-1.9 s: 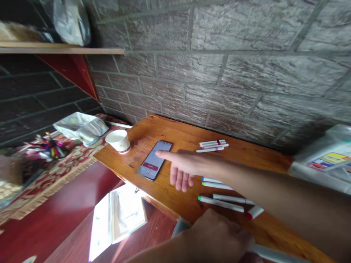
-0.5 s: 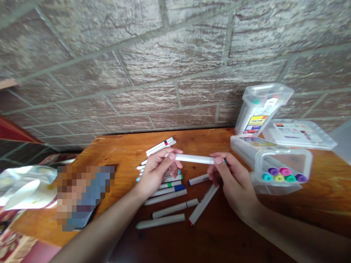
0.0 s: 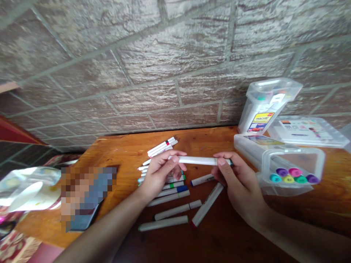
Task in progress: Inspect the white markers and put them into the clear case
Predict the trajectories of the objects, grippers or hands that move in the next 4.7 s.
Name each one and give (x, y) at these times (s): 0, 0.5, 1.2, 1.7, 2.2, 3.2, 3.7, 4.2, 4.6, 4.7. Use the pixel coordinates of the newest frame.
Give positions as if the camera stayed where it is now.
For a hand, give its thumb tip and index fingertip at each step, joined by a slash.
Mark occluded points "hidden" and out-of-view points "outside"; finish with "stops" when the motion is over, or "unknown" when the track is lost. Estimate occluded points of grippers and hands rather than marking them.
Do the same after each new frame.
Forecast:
left hand: (179, 157)/(186, 155) (177, 155)/(187, 154) (173, 154)/(186, 153) (170, 152)/(185, 153) (169, 151)/(183, 151) (187, 165)/(185, 159) (184, 162)/(185, 159) (183, 162)/(184, 161) stops
right hand: (217, 158)/(214, 158) (226, 156)/(217, 159) (223, 156)/(214, 161) (224, 158)/(211, 159) (222, 172)/(209, 164) (214, 165)/(212, 166) (212, 164)/(211, 168) stops

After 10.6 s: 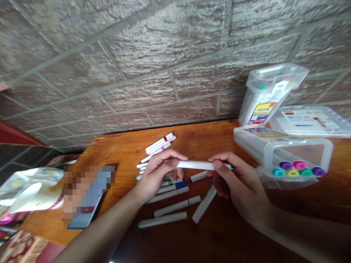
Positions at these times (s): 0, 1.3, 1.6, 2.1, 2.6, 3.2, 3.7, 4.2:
white marker with dark green end: (199, 165) (197, 161) stops
left hand: (178, 160)/(186, 160) (175, 154)/(183, 154) (171, 152)/(183, 153) (166, 149)/(182, 150) (163, 151)/(183, 151) (165, 149)/(184, 150) (175, 151)/(184, 151) (180, 156)/(185, 155)
right hand: (213, 160)/(210, 164) (220, 156)/(211, 159) (222, 153)/(215, 158) (224, 153)/(217, 157) (224, 155)/(217, 158) (222, 152)/(216, 159) (217, 154)/(209, 159) (211, 156)/(208, 161)

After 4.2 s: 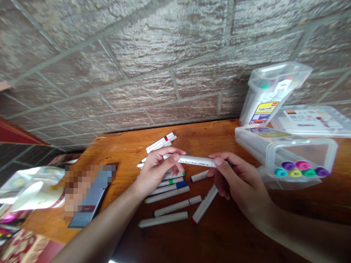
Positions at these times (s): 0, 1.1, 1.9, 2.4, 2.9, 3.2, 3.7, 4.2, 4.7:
left hand: (181, 155)/(186, 155) (185, 160)/(189, 160) (180, 154)/(184, 155) (177, 152)/(183, 154) (175, 149)/(183, 150) (173, 149)/(183, 149) (169, 146)/(182, 146) (166, 145)/(180, 146) (169, 148)/(181, 149)
right hand: (213, 156)/(209, 160) (210, 161)/(210, 166) (213, 158)/(210, 161) (214, 158)/(213, 163) (218, 155)/(213, 159) (219, 155)/(213, 159) (221, 155)/(214, 155) (223, 154)/(216, 153) (222, 155)/(216, 157)

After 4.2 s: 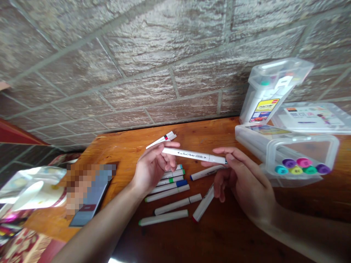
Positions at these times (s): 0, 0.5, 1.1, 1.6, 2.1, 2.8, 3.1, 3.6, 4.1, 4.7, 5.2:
left hand: (165, 144)/(179, 144) (168, 147)/(181, 148) (179, 152)/(184, 152) (181, 154)/(185, 152) (185, 158)/(185, 157) (177, 152)/(184, 150) (180, 159)/(184, 154) (177, 155)/(183, 152) (172, 151)/(181, 150) (169, 150)/(180, 150) (166, 149)/(180, 149)
right hand: (223, 153)/(216, 151) (222, 153)/(216, 155) (214, 154)/(213, 159) (210, 159)/(212, 159) (211, 160)/(214, 163) (209, 162)/(211, 160) (213, 156)/(214, 163) (211, 158)/(211, 164) (214, 156)/(210, 156) (220, 154)/(211, 156) (225, 152)/(219, 154)

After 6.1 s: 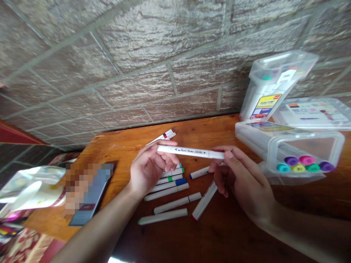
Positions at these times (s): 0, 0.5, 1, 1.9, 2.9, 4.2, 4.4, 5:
white marker with dark green end: (191, 152) (190, 152) (191, 154) (189, 151) (192, 166) (189, 164) stops
left hand: (160, 144)/(177, 144) (155, 143)/(176, 145) (157, 148)/(176, 146) (158, 148)/(170, 144) (171, 179)/(189, 169) (163, 170)/(178, 169) stops
right hand: (223, 150)/(216, 154) (217, 155)/(214, 153) (214, 156)/(213, 153) (212, 154)/(209, 147) (204, 162)/(202, 150) stops

